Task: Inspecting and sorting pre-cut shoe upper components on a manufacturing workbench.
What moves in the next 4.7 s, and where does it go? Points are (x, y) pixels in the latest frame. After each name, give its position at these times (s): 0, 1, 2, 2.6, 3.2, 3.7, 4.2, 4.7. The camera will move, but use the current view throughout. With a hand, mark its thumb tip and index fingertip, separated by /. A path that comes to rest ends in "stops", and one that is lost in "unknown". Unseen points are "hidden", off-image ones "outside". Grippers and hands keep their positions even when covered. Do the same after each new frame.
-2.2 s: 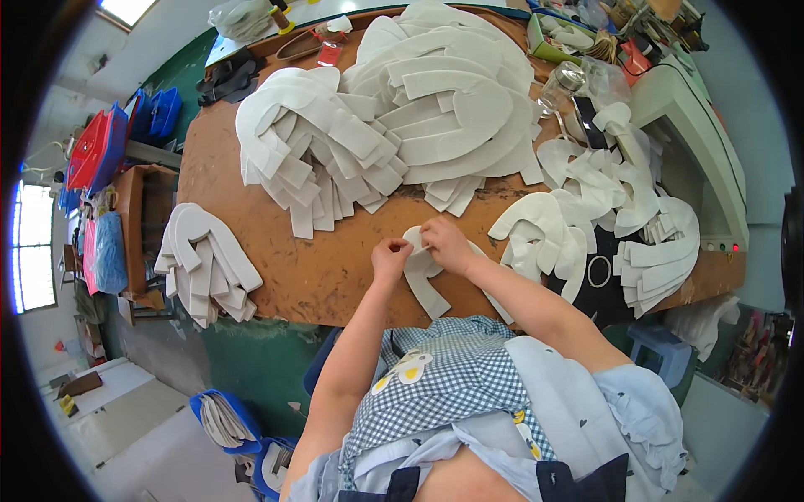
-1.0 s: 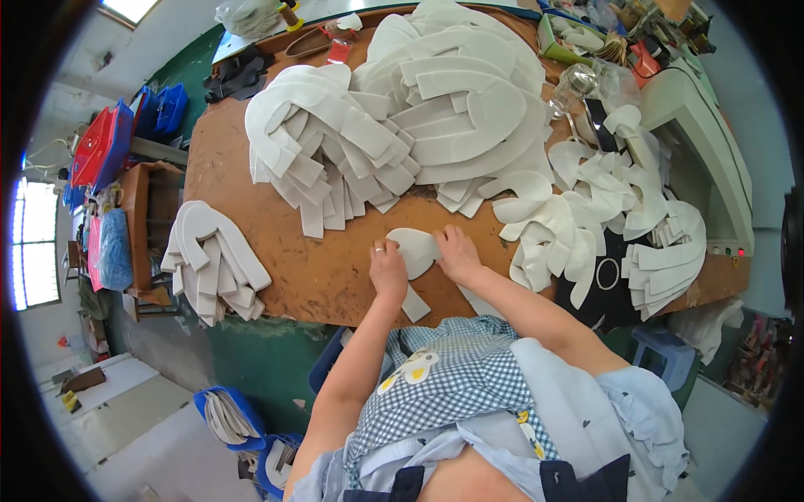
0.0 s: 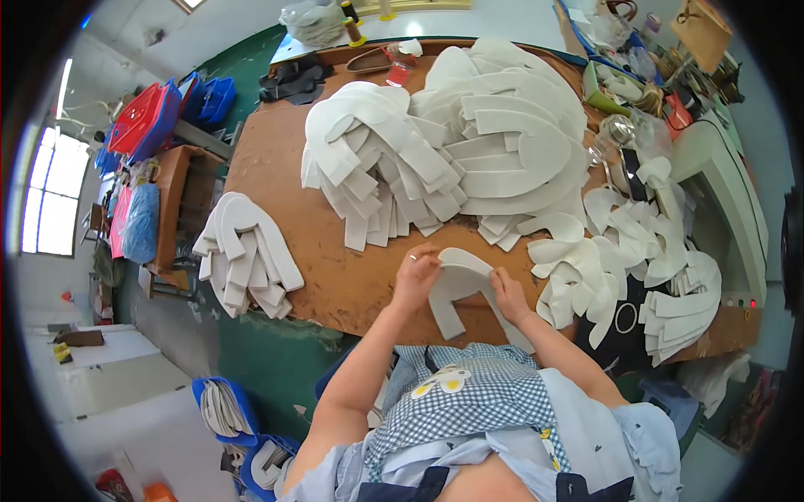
small white crescent toe-piece bundle: (559, 225) (560, 226) (460, 265) (452, 258) stops
white U-shaped shoe upper: (460, 272) (357, 107) stops
white U-shaped shoe upper: (467, 256) (457, 262) (448, 260) stops
left hand: (439, 268)/(437, 258) (454, 297)/(452, 275) (441, 277)/(445, 282) (436, 274)/(432, 280) (435, 277)/(430, 282) (440, 298)/(438, 304) (437, 298)/(435, 305) (461, 287)/(456, 262)
right hand: (493, 279)/(492, 278) (568, 241)/(576, 241) (474, 261)/(481, 259) (466, 249)/(473, 247) stops

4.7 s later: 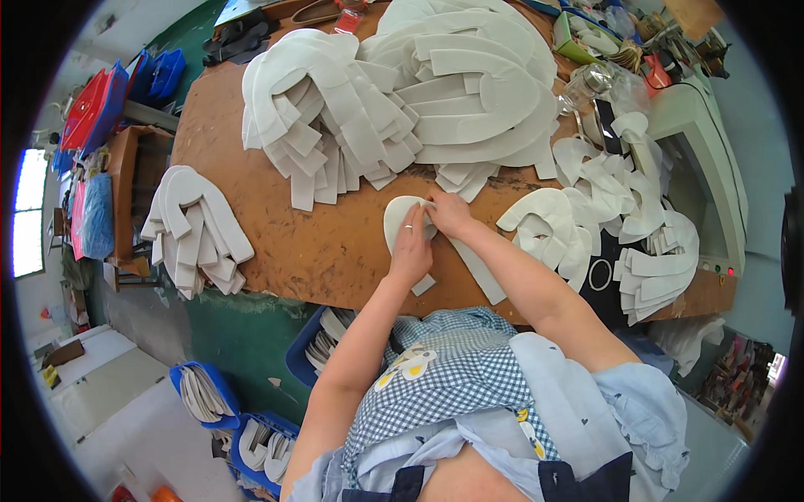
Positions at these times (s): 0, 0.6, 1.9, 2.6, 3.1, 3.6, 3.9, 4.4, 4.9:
small white crescent toe-piece bundle: (403, 213) (411, 215) (437, 220) (436, 225) (542, 266) (394, 236) (405, 229) (407, 231) (440, 220)
white U-shaped shoe upper: (402, 217) (410, 218) (439, 228) (404, 207) (276, 54) (292, 56) stops
stack of white U-shaped uppers: (182, 186) (182, 186) (182, 186) (182, 186) (182, 186) (182, 186) (190, 189) (209, 194) (277, 231)
stack of white U-shaped uppers: hidden hidden hidden hidden hidden hidden hidden (190, 173) (261, 216)
left hand: (421, 245)/(414, 218) (444, 257)/(446, 219) (420, 240)/(410, 229) (377, 210)/(380, 208) (240, 61)/(240, 60) (243, 171)/(228, 161) (187, 202)/(163, 207) (201, 226)/(193, 225) (279, 256)/(254, 256)
right hand: (426, 207)/(432, 201) (463, 231)/(469, 224) (412, 237)/(423, 239) (443, 249)/(436, 240) (559, 277)/(552, 253) (407, 246)/(411, 229) (418, 236)/(418, 210) (426, 226)/(432, 218) (455, 223)/(455, 214)

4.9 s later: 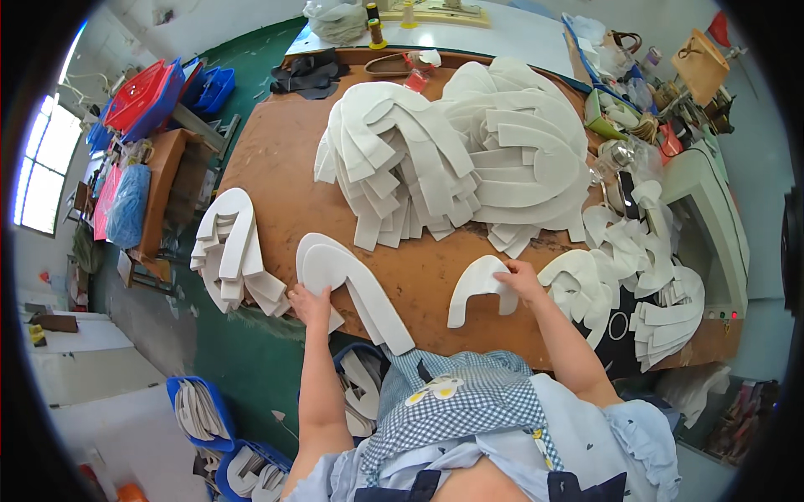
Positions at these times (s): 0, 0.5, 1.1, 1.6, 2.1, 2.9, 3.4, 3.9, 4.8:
small white crescent toe-piece bundle: (484, 274) (532, 265) (538, 267) (538, 267) (538, 267) (484, 271) (456, 274) stops
white U-shaped shoe upper: (373, 103) (373, 103) (373, 103) (367, 110) (353, 118) stops
stack of white U-shaped uppers: (325, 266) (325, 269) (436, 249) (442, 296) (438, 293) (457, 285) (451, 280) stops
stack of white U-shaped uppers: (314, 248) (316, 253) (333, 258) stops
white U-shaped shoe upper: hidden hidden (435, 249) (441, 296) (437, 293) (457, 285) (451, 279) stops
left hand: (325, 290)/(300, 286) (324, 298)/(301, 291) (401, 229)/(377, 198) (359, 163)/(363, 152) (400, 247)/(403, 227) (451, 277)/(452, 266) (443, 290)/(438, 298) (439, 286)/(432, 294) (435, 312)/(432, 317)
right hand: (497, 276)/(497, 269) (552, 278)/(563, 258) (477, 286)/(483, 263) (482, 319)/(492, 293) (488, 307)/(497, 291) (506, 283)/(504, 276) (470, 269)/(472, 271) (468, 265)/(472, 267) (463, 272)/(471, 264)

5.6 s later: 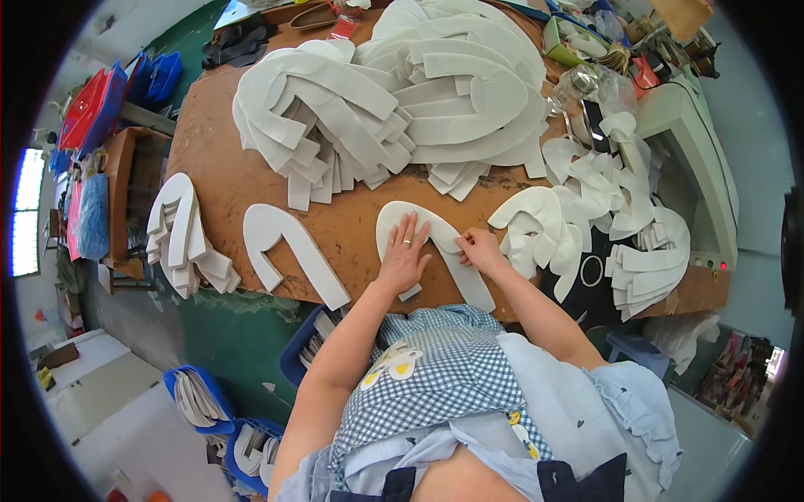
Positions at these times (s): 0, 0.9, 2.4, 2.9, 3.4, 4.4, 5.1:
small white crescent toe-piece bundle: (400, 220) (404, 219) (401, 226) (456, 253) (524, 204) stops
left hand: (427, 256)/(425, 222) (411, 247)/(401, 217) (389, 243)/(378, 224) (394, 242)/(376, 221) (393, 246)/(376, 225) (391, 244)/(383, 231) (389, 247)/(381, 241)
right hand: (456, 240)/(460, 245) (414, 250)/(418, 213) (425, 229)/(420, 226) (486, 252)/(483, 241) (455, 228)/(459, 204) (427, 240)/(429, 220) (423, 223)/(425, 221)

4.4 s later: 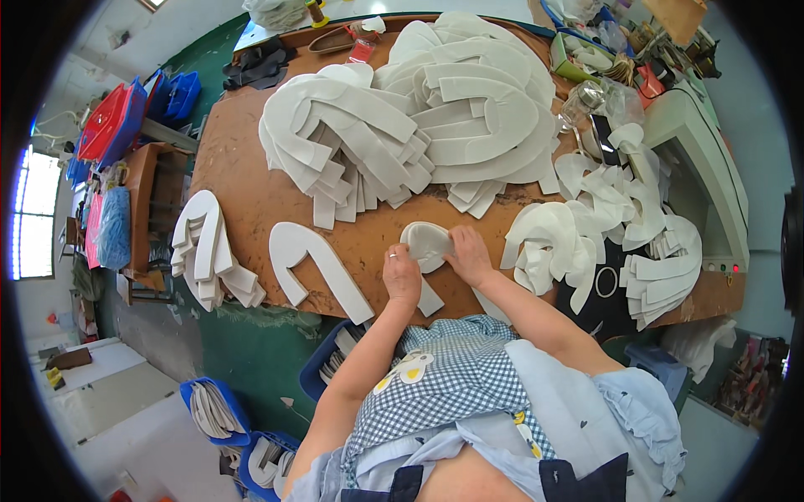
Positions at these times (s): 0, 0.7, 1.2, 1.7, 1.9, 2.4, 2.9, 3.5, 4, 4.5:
small white crescent toe-piece bundle: (540, 221) (540, 221) (540, 221) (540, 221) (540, 221) (533, 218) (520, 200) (545, 223) (494, 235) (452, 231)
stack of white U-shaped uppers: (426, 243) (425, 247) (442, 260) (456, 242) (439, 233) (447, 236) stops
white U-shaped shoe upper: (427, 243) (426, 247) (454, 274) (274, 130) (254, 83) (282, 106) stops
left hand: (412, 261)/(406, 248) (411, 263)/(403, 258) (446, 297)/(451, 283) (260, 109)/(258, 98) (232, 92)/(225, 88) (451, 287)/(456, 252) (468, 278)/(462, 248) (473, 289)/(457, 264) (443, 241)/(462, 253) (439, 245)/(431, 251)
right hand: (448, 257)/(450, 237) (443, 240)/(445, 238) (455, 261)/(457, 255) (473, 257)/(475, 243) (458, 247)/(462, 235) (534, 226)/(549, 215) (543, 210)/(539, 210) (558, 233)/(548, 232) (520, 231)/(512, 231) (463, 227)/(466, 228)

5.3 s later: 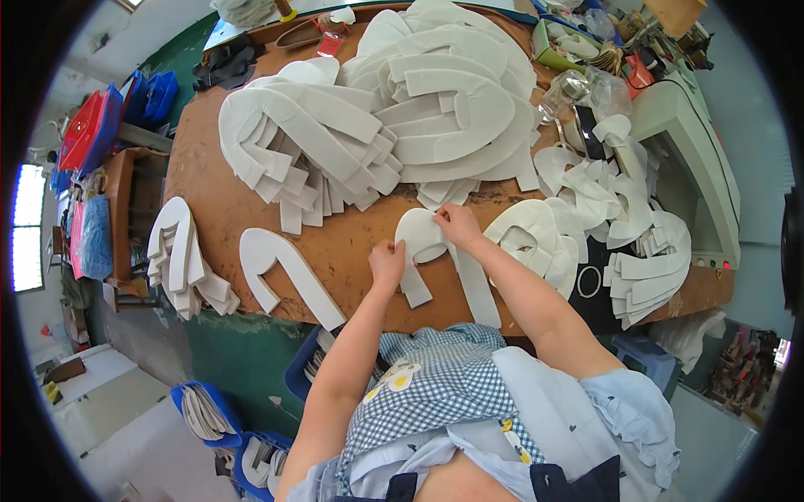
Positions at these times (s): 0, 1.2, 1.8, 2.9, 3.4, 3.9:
small white crescent toe-piece bundle: (421, 228) (424, 227) (424, 226) (532, 216) stops
white U-shaped shoe upper: (420, 233) (420, 233) (420, 233) (420, 234) (381, 204) (240, 100)
left hand: (403, 241)/(398, 250) (420, 264)/(410, 236) (448, 269)/(451, 230) (409, 260)/(386, 233) (355, 222)/(346, 223) (234, 124)/(216, 118)
right hand: (435, 218)/(441, 217) (435, 223)/(443, 216) (469, 250)/(477, 239) (454, 251)/(458, 239) (461, 259)/(455, 263) (469, 261)/(469, 258)

